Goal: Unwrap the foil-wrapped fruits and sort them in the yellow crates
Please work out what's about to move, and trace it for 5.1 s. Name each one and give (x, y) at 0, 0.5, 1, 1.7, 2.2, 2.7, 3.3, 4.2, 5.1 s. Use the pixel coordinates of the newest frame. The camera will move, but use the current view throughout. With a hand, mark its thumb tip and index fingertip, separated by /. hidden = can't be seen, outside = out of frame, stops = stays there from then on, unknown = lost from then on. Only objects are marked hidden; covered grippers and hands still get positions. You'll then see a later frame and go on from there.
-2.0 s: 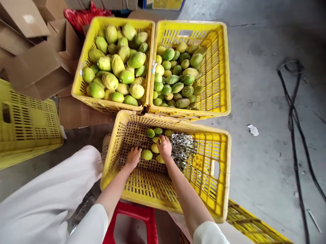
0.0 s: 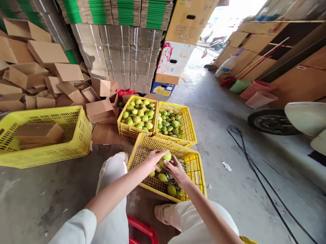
light green fruit: (167, 156) (173, 150) (167, 141) (165, 134) (167, 136) (164, 137) (169, 139) (168, 140) (167, 140)
green oval fruit: (163, 163) (181, 148) (193, 148) (189, 149) (188, 150) (186, 149) (189, 150) (188, 147) (189, 147)
left hand: (169, 150)/(165, 153) (173, 147)/(170, 146) (167, 139)/(165, 140) (165, 132)/(161, 132) (163, 132)/(164, 131) (164, 130)/(165, 133) (167, 136)/(167, 135) (165, 135)/(166, 135) (163, 136)/(163, 136)
right hand: (164, 160)/(163, 155) (178, 152)/(173, 146) (189, 151)/(193, 153) (190, 151)/(188, 143) (192, 150)/(186, 147) (190, 150)/(186, 146) (191, 149)/(185, 147) (192, 149)/(188, 148) (194, 149)/(190, 147)

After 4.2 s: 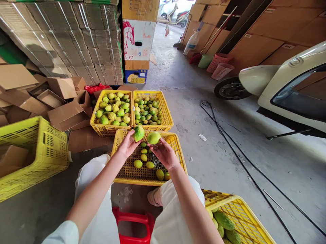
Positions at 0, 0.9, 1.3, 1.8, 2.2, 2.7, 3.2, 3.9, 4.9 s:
left hand: (135, 130)/(136, 129) (133, 131)/(134, 131) (134, 131)/(136, 131) (133, 131)/(137, 128) (135, 131)/(139, 129) (138, 132)/(139, 133) (138, 133)/(136, 130) (138, 134)/(138, 132) (143, 136)/(140, 134)

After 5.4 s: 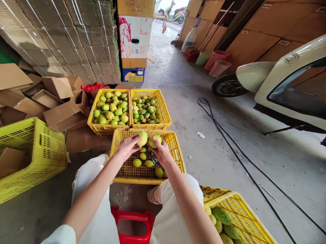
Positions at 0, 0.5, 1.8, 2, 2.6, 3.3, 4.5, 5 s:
green oval fruit: (155, 141) (150, 140) (151, 138) (150, 136) (150, 137) (150, 137) (151, 136) (148, 138)
left hand: (142, 137)/(141, 136) (140, 135)/(138, 133) (142, 137)/(141, 135) (141, 136)/(138, 134) (135, 132)/(136, 134) (139, 134)/(138, 136) (139, 134)/(136, 131) (141, 139)/(133, 136)

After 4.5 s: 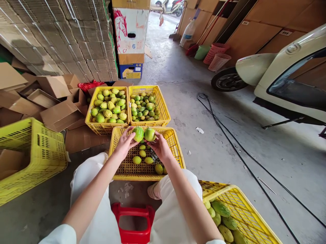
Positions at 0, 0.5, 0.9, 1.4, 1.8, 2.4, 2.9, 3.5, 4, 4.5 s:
left hand: (136, 132)/(134, 128) (139, 137)/(131, 134) (138, 135)/(133, 131) (141, 137)/(136, 132) (137, 134)/(134, 134) (140, 135)/(136, 133) (140, 135)/(138, 133) (136, 133)/(136, 133) (134, 131)/(132, 129) (131, 131)/(133, 130)

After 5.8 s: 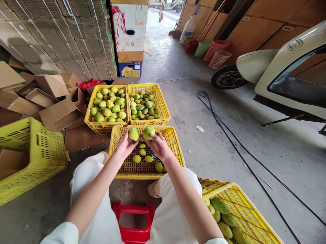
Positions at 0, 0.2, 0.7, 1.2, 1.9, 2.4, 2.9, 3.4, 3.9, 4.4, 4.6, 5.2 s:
light green fruit: (133, 134) (134, 135) (134, 134) (134, 134) (134, 134) (131, 138) (118, 147) (125, 152) (128, 154) hidden hidden hidden
green oval fruit: (148, 133) (148, 133) (151, 134) (147, 135) (147, 133) (149, 142) hidden hidden hidden hidden hidden hidden
left hand: (127, 129)/(133, 129) (129, 128)/(135, 130) (131, 130)/(131, 131) (131, 130)/(131, 129) (129, 130)/(132, 130) (127, 133)/(128, 133) (116, 143)/(116, 144) (123, 146)/(123, 147) (126, 148)/(125, 148) (79, 120)/(91, 115) (76, 123)/(90, 115) (130, 143)/(134, 145)
right hand: (151, 134)/(154, 131) (152, 133)/(152, 131) (150, 136)/(153, 127) (148, 136)/(152, 132) (150, 135)/(153, 131) (149, 140)/(151, 140) unknown

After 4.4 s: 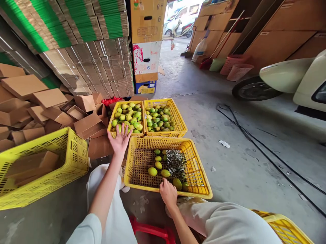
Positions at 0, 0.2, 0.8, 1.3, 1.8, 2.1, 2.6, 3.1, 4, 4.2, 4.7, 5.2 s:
round yellow-green fruit: (152, 171) (152, 171) (152, 171) (152, 171) (154, 172) (152, 162) (151, 147) (155, 148) (159, 145) stops
small green fruit: (158, 159) (158, 159) (158, 159) (158, 159) (159, 156) (160, 155) (171, 143) (171, 150) (175, 145) stops
left hand: (108, 128)/(117, 124) (106, 130)/(117, 124) (148, 152)/(151, 155) (159, 175)/(155, 167) (157, 178)/(155, 170) (153, 159)/(150, 160) (150, 142)/(151, 143) (156, 145)/(156, 145) (159, 142)/(158, 143) (156, 141)/(157, 142) (154, 140)/(157, 137) (161, 144)/(157, 142)
right hand: (163, 182)/(162, 179) (163, 182)/(161, 180) (163, 183)/(163, 176) (166, 170)/(164, 167) (159, 159)/(157, 159) (159, 158)/(159, 153) (170, 142)/(170, 140) (171, 147)/(169, 146) (174, 143)/(174, 140) stops

